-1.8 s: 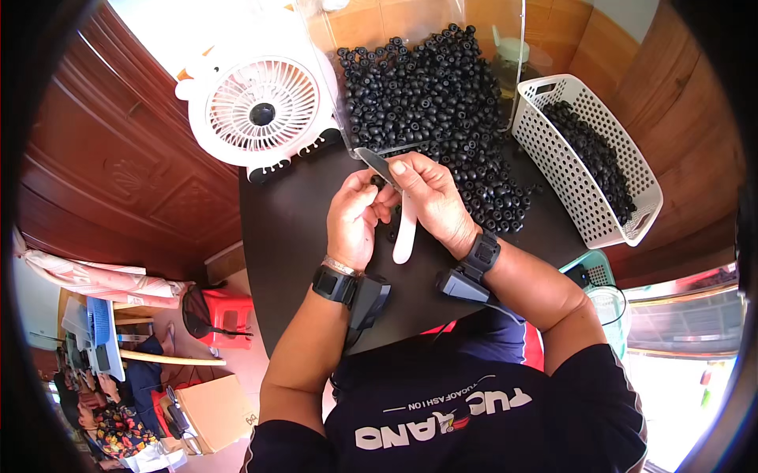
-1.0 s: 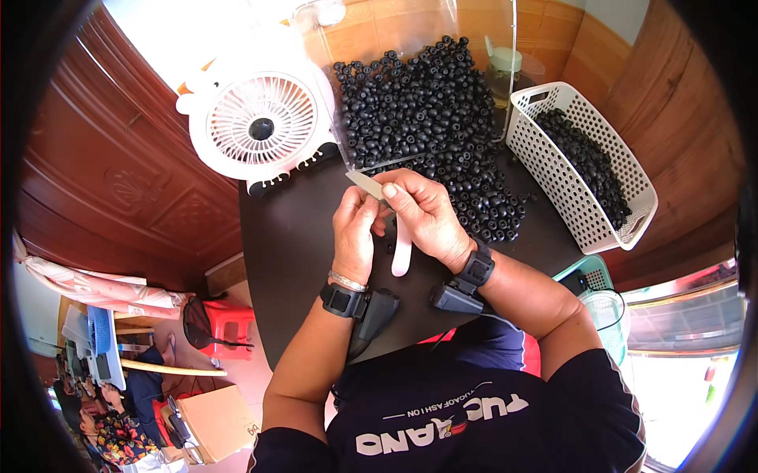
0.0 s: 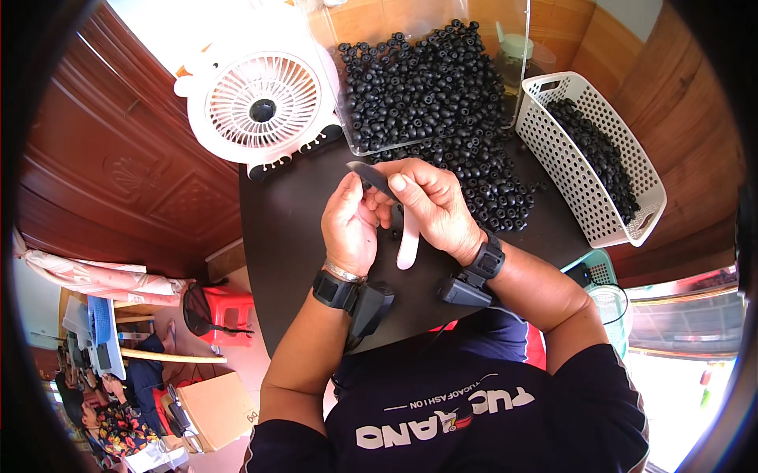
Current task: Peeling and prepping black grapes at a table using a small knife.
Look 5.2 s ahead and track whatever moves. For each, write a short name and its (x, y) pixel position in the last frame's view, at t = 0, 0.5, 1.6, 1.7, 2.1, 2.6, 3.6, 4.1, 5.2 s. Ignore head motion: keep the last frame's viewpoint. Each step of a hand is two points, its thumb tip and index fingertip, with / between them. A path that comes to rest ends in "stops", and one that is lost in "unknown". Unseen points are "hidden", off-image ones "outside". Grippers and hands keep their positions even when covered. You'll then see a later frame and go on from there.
small knife with white handle: (406, 205) (414, 198) (405, 211) (404, 211) (402, 211) (406, 209) (405, 212) (387, 226) (426, 126)
black grape: (366, 186) (369, 189) (376, 197) (378, 198) (381, 201) (371, 194) (360, 190) hidden hidden
left hand: (352, 177)/(375, 179) (353, 180)/(372, 199) (361, 187)/(380, 201) (361, 188)/(379, 201) (365, 185)/(381, 194) (356, 181)/(372, 202) (350, 178)/(366, 194) (341, 184)/(364, 177) (562, 87)/(567, 94)
right hand: (398, 175)/(376, 175) (408, 159)/(383, 164) (389, 177)/(374, 186) (388, 179)/(374, 188) (385, 180)/(372, 189) (394, 173)/(373, 180) (395, 183)/(375, 188) (368, 212)/(358, 200) (433, 125)/(433, 121)

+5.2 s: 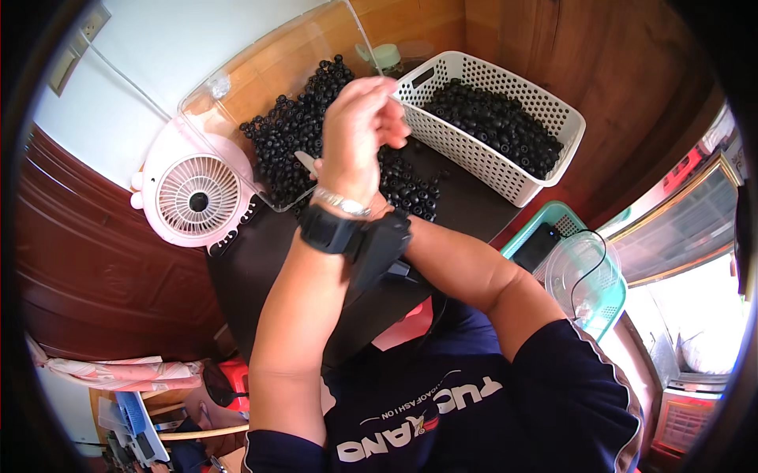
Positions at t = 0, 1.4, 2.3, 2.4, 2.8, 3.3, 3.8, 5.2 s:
small knife with white handle: (315, 169) (312, 240) (307, 241) (305, 242) (298, 261) (308, 249) stops
left hand: (379, 87)/(395, 87) (270, 240)/(280, 230) (285, 240)/(301, 232) (283, 241)/(299, 232) (262, 248)/(278, 242) (268, 248)/(286, 254) (272, 248)/(288, 252) (274, 247)/(290, 255)
right hand: (319, 166)/(321, 162) (293, 216)/(289, 229) (289, 223)/(290, 235) (289, 224)/(288, 236) (284, 259)/(292, 259) (289, 224)/(277, 234) (286, 229)/(283, 241) (285, 231)/(279, 242)

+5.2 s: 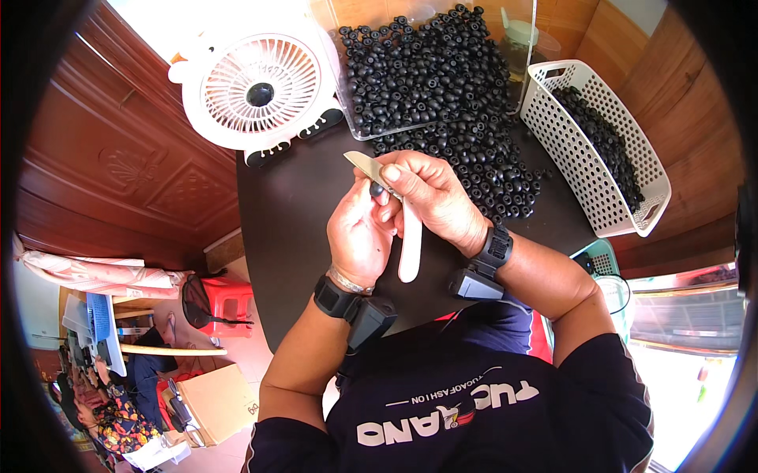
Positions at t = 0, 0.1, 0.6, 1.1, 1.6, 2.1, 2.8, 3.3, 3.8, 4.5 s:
small knife with white handle: (405, 202) (405, 203) (409, 195) (398, 211) (406, 165) (407, 124) (457, 120) (427, 160) (418, 178) (404, 196)
black grape: (377, 188) (378, 190) (381, 189) (353, 153) (317, 110) hidden hidden hidden hidden hidden
left hand: (359, 181)/(378, 198) (360, 182)/(378, 199) (364, 180)/(382, 201) (345, 172)/(368, 170) (310, 102)/(335, 126) (568, 80)/(575, 102) (402, 200)/(399, 181) (370, 159)/(387, 160) (378, 161)/(393, 156) (347, 165)/(369, 174)
right hand: (391, 167)/(371, 177) (389, 170)/(371, 181) (399, 160)/(376, 174) (382, 186)/(365, 181) (404, 132)/(397, 152) (408, 118)/(404, 134) (460, 89)/(450, 103) (419, 122)/(405, 139) (412, 143)/(392, 151) (390, 186)/(393, 194)

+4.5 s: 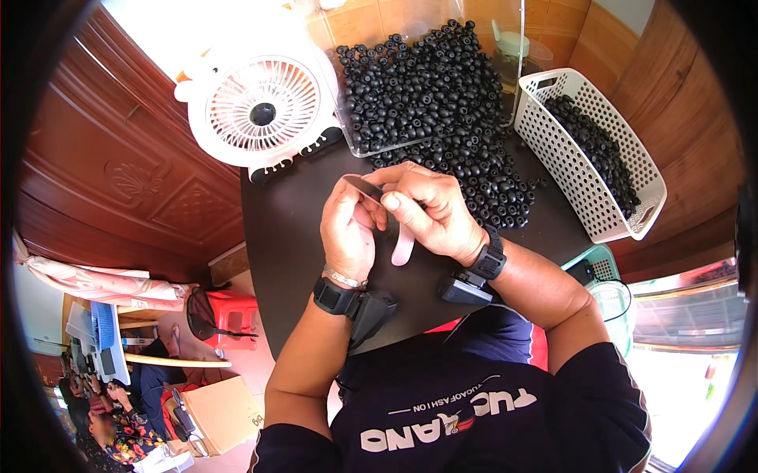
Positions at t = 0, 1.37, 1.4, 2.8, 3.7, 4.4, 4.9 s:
small knife with white handle: (399, 210) (405, 210) (404, 210) (390, 234) (404, 212) (405, 209) (399, 215)
black grape: hidden (376, 197) (377, 196) (347, 185) (377, 201) (381, 200) (390, 179)
left hand: (346, 181)/(367, 190) (359, 185)/(377, 204) (359, 185)/(377, 205) (335, 183)/(359, 182) (361, 185)/(375, 209) (366, 187)/(377, 214) (366, 190)/(377, 212)
right hand: (386, 201)/(389, 209) (394, 174)/(373, 184) (393, 175)/(373, 185) (370, 219)/(373, 219) (391, 177)/(366, 181) (393, 174)/(370, 188) (389, 180)/(369, 195)

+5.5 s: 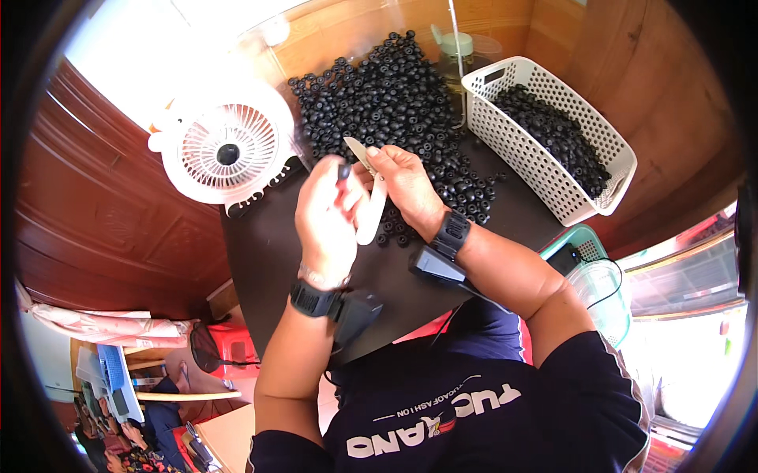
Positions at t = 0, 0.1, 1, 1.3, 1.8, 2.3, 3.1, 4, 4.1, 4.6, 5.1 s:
small knife with white handle: (379, 180) (381, 177) (394, 155) (392, 158) (366, 199) (363, 206) (358, 215) (361, 211) (360, 213) (361, 215) (365, 207)
black grape: (343, 171) (404, 119) hidden hidden hidden hidden hidden hidden hidden hidden hidden
black grape: hidden hidden hidden hidden (341, 193) (344, 196) (327, 202) (334, 206) (335, 207) (339, 207) (342, 207)
left hand: (330, 163)/(343, 184) (386, 107)/(386, 129) (342, 211)/(328, 202) (347, 206)/(331, 202) (327, 193)/(345, 190) (330, 193)/(345, 199) (315, 196)/(333, 206) (320, 200)/(337, 216) (318, 202)/(336, 216) (321, 203)/(338, 216) (327, 202)/(342, 211)
right hand: (371, 151)/(361, 165) (382, 143)/(370, 152) (391, 126)/(381, 140) (388, 127)/(379, 143) (354, 173)/(344, 189) (350, 180)/(340, 192) (343, 190)/(332, 200) (347, 182)/(333, 196) (345, 185)/(332, 197) (343, 188)/(336, 203) (349, 180)/(335, 192)

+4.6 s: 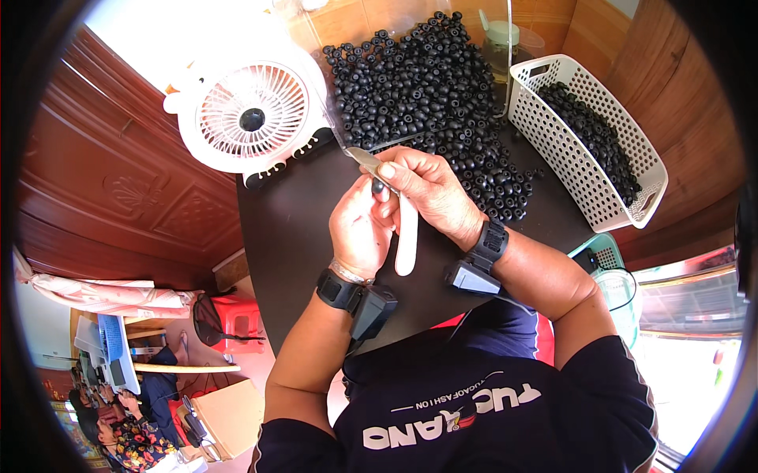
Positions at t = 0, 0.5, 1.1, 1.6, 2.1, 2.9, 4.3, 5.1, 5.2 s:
small knife with white handle: (404, 196) (408, 189) (393, 212) (403, 197) (409, 199) (405, 202) (415, 154) (435, 134) (432, 136)
left hand: (359, 180)/(376, 195) (365, 179)/(381, 190) (338, 182)/(365, 175) (352, 180)/(365, 195) (362, 180)/(372, 205) (367, 180)/(376, 205) (545, 66)/(554, 85) (414, 227)/(398, 216) (415, 226)/(399, 216)
right hand: (388, 166)/(377, 181) (395, 158)/(377, 169) (372, 198)/(375, 204) (389, 169)/(368, 171) (393, 164)/(370, 178) (385, 172)/(372, 187) (412, 123)/(402, 137) (438, 105)/(432, 121) (434, 108)/(427, 123)

